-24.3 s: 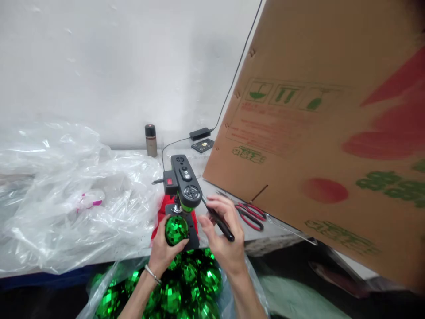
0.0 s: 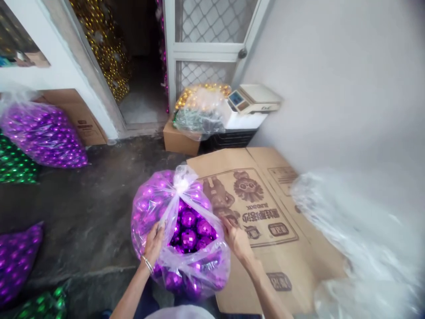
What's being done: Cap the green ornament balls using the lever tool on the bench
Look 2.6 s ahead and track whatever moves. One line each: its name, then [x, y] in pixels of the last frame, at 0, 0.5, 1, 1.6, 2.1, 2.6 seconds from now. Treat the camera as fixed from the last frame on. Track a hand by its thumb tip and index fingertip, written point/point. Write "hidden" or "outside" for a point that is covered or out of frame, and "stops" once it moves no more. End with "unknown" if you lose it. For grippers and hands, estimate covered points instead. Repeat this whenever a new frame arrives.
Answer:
clear bag of purple ornament balls: [181, 235] [181, 230] [181, 230] [180, 229] [181, 228] [181, 217]
left hand: [163, 225]/[164, 221] [170, 232]/[168, 230] [168, 230]/[169, 233] [183, 252]/[180, 244] [180, 247]/[178, 240] [155, 224]/[151, 222]
right hand: [226, 226]/[218, 217] [211, 224]/[210, 216] [211, 217]/[200, 205] [228, 256]/[215, 244] [206, 235]/[202, 233] unknown

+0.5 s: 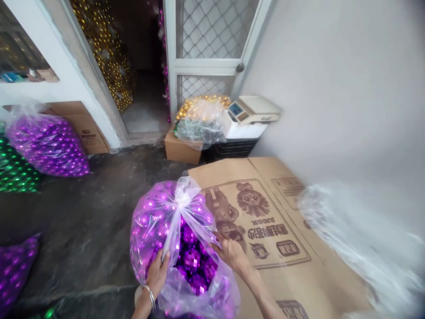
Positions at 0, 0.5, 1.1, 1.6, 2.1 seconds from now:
clear bag of purple ornament balls: [182, 248] [182, 248] [181, 246] [182, 245] [182, 235]
left hand: [170, 250]/[168, 247] [168, 249]/[169, 251] [184, 275]/[181, 264] [181, 269]/[179, 260] [154, 244]/[150, 241]
right hand: [214, 241]/[213, 233] [214, 233]/[202, 219] [233, 279]/[219, 264] [209, 254]/[204, 251] unknown

